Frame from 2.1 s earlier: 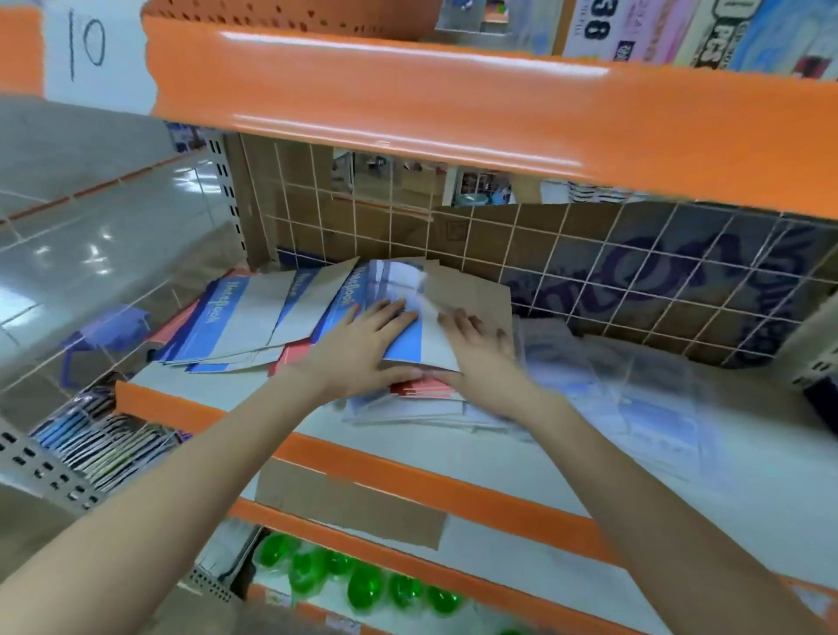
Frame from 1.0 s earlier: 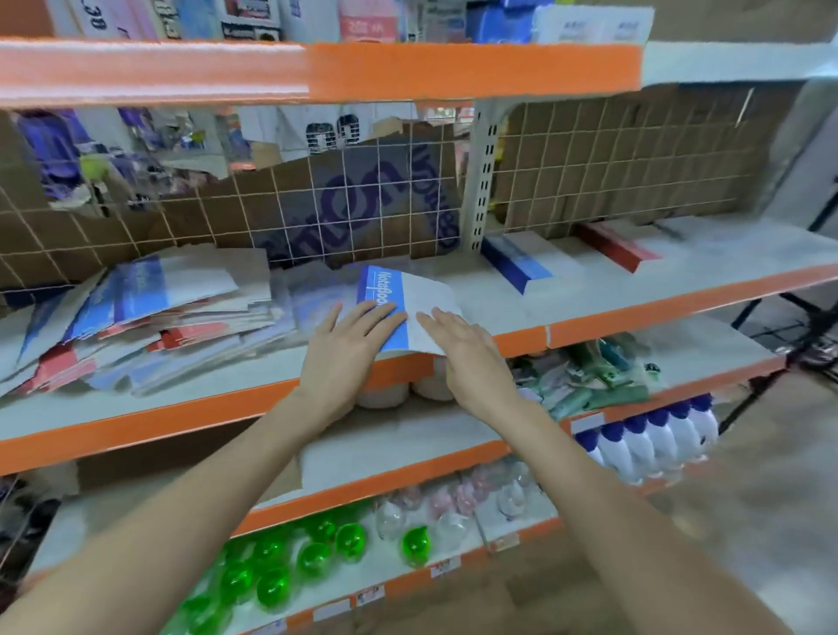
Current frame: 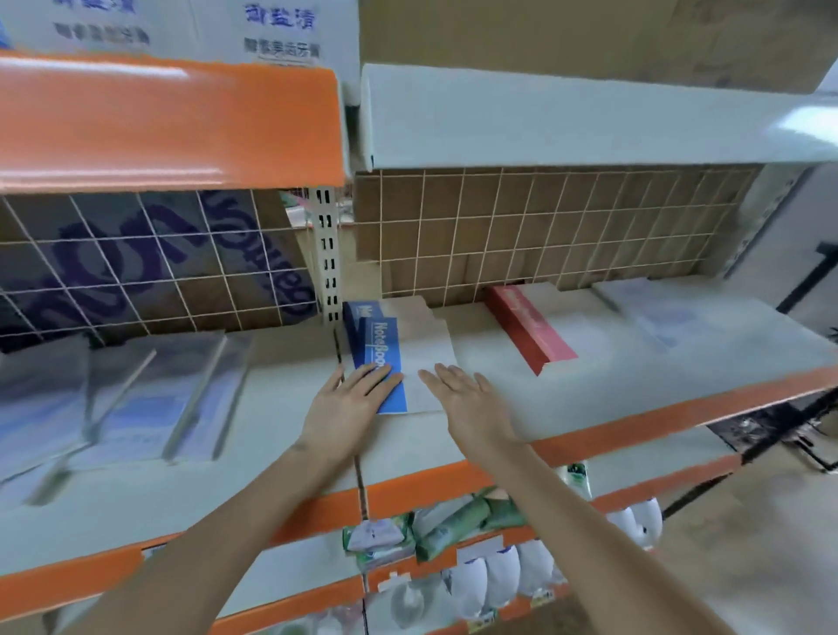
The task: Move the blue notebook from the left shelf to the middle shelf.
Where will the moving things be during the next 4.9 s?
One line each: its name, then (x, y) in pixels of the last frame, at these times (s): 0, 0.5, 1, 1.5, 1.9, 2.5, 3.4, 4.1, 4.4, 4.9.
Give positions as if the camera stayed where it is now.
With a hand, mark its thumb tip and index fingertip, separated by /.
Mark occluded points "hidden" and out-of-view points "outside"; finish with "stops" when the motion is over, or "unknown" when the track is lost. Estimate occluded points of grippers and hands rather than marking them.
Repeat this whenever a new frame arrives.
blue and white notebook: (406, 363) (407, 356) (398, 344) (393, 338) stops
blue and white notebook: outside outside outside outside outside outside outside outside outside (380, 480)
left hand: (361, 413)/(395, 369) (397, 409)/(371, 361) (385, 391)/(363, 357) (386, 399)/(342, 351) (194, 491)/(128, 439) outside outside outside outside (305, 579)/(358, 509)
right hand: (459, 402)/(422, 359) (435, 405)/(434, 357) (435, 381)/(438, 350) (438, 389)/(446, 333) (318, 440)/(317, 361) outside outside outside outside (442, 573)/(412, 489)

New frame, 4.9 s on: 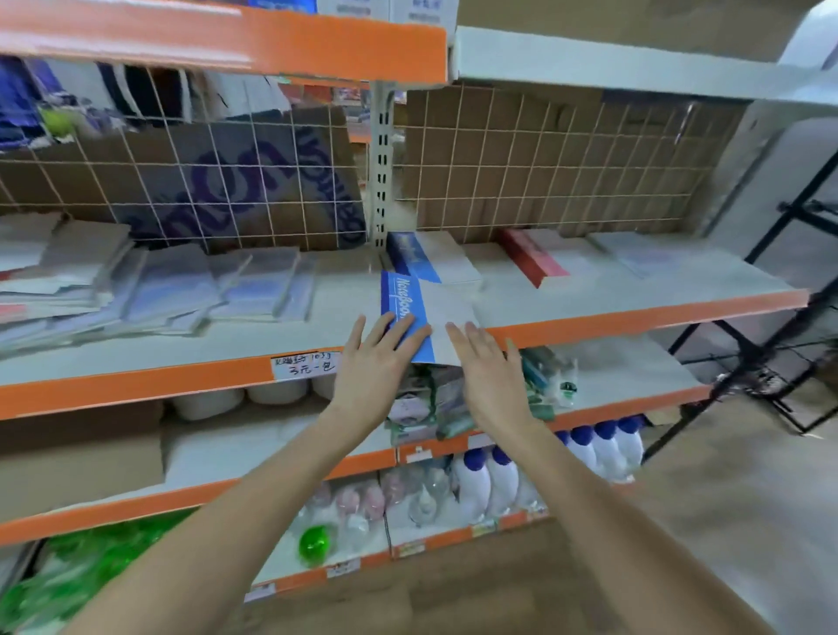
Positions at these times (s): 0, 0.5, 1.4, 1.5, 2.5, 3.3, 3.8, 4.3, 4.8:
blue and white notebook: (429, 318) (442, 286) (425, 271) (424, 272) (419, 276) stops
left hand: (387, 360)/(420, 319) (414, 300)/(444, 265) (416, 286)/(407, 268) (414, 286)/(407, 268) (419, 294)/(402, 274) (421, 290)/(394, 283) (420, 289)/(396, 293) (422, 283)/(401, 297) (412, 295)/(402, 296)
right hand: (471, 366)/(454, 311) (483, 307)/(463, 272) (462, 286)/(464, 261) (464, 286)/(465, 261) (466, 284)/(473, 258) (466, 285)/(472, 262) (466, 284)/(474, 262) (468, 285)/(470, 267) (470, 286)/(472, 272)

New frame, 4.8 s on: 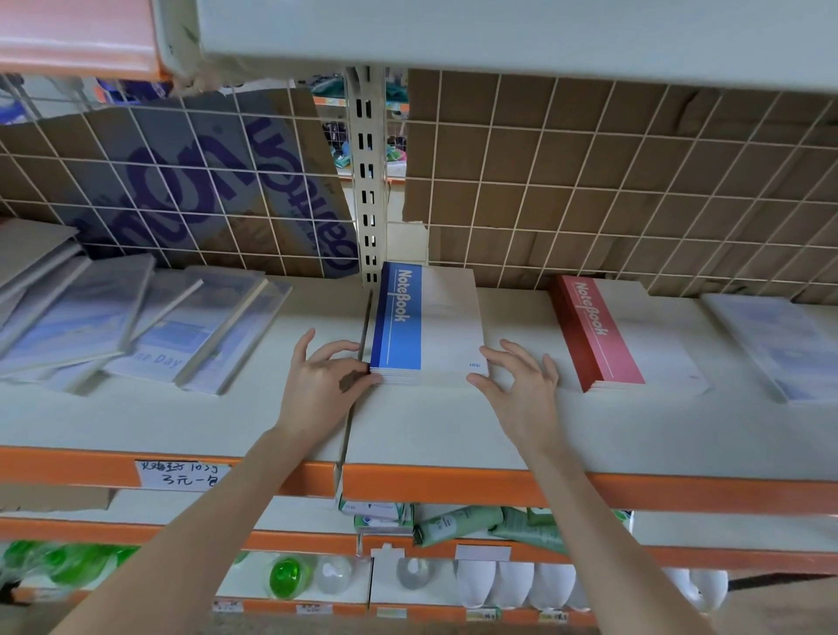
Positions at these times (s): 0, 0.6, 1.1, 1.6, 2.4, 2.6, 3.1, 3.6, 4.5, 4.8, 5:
blue and white notebook: hidden hidden hidden hidden outside outside outside outside (129, 410) (359, 416) (403, 384)
left hand: (377, 376)/(363, 374) (364, 374)/(362, 366) (368, 371)/(363, 362) (374, 370)/(359, 371) outside outside outside outside (24, 483)/(71, 451) (268, 493)/(320, 457) (313, 438)/(372, 406)
right hand: (471, 372)/(482, 348) (481, 370)/(483, 349) (482, 373)/(484, 346) (484, 374)/(481, 348) (52, 398)/(57, 324) outside outside outside (167, 527)/(135, 425) (415, 524)/(385, 426) (453, 464)/(427, 387)

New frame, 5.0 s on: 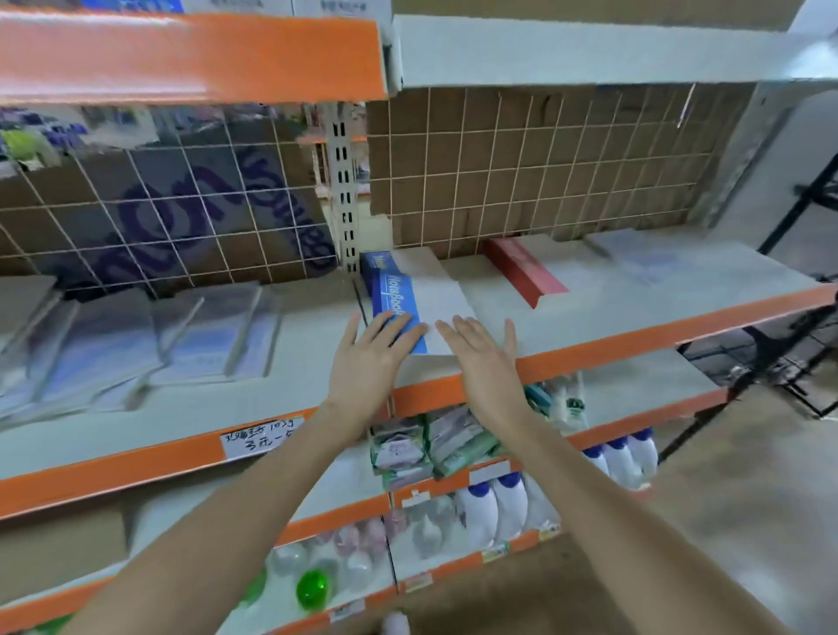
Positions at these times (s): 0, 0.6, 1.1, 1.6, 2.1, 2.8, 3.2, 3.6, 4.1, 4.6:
blue and white notebook: (426, 313) (413, 286) (411, 287) (407, 286) (405, 274) stops
left hand: (370, 370)/(408, 333) (416, 319)/(412, 294) (402, 321)/(382, 291) (407, 327)/(375, 288) (324, 382)/(258, 346) outside outside outside outside outside
right hand: (473, 358)/(441, 311) (435, 320)/(427, 289) (439, 314)/(443, 279) (436, 319)/(444, 272) (344, 367)/(335, 299) outside outside outside outside outside

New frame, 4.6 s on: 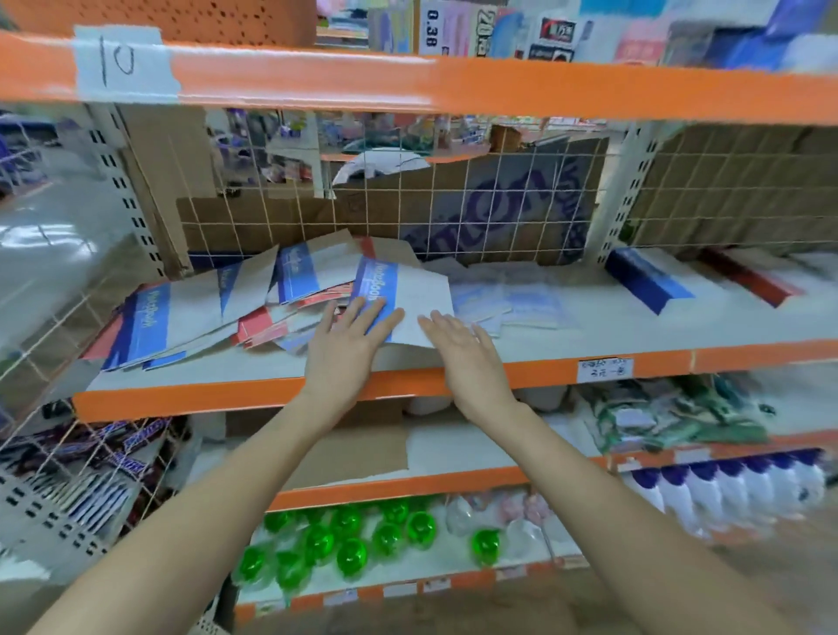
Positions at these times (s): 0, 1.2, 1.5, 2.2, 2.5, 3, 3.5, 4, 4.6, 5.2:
blue and white notebook: (401, 302) (715, 285) (680, 276) (678, 278) (681, 278) (672, 280) (673, 275) (667, 275) (668, 269) (668, 269)
left hand: (360, 331)/(398, 296) (707, 303)/(718, 292) (682, 296)/(699, 272) (735, 290)/(663, 283) (738, 293)/(664, 283) (688, 307)/(658, 287) (704, 293)/(658, 282) (676, 300)/(653, 276) (647, 329)/(619, 298) (503, 390)/(460, 362)
right hand: (458, 353)/(423, 305) (783, 324)/(752, 280) (742, 302)/(709, 276) (713, 303)/(696, 283) (716, 302)/(699, 283) (714, 304)/(703, 286) (707, 301)/(698, 284) (701, 301)/(697, 281) (687, 314)/(669, 277) (549, 355)/(526, 312)

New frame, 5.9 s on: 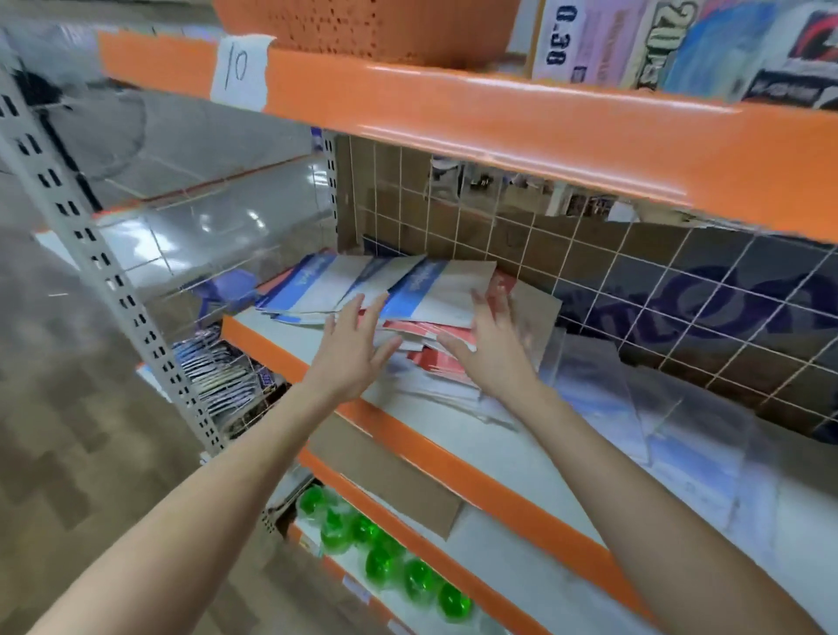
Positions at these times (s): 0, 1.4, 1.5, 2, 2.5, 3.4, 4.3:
blue and white notebook: (440, 291) (529, 437) (590, 458) outside outside outside outside
left hand: (398, 332)/(382, 290) (444, 448)/(502, 446) (494, 465)/(564, 470) outside outside outside outside
right hand: (438, 331)/(472, 286) (592, 553)/(572, 457) (668, 620)/(642, 495) outside outside outside outside

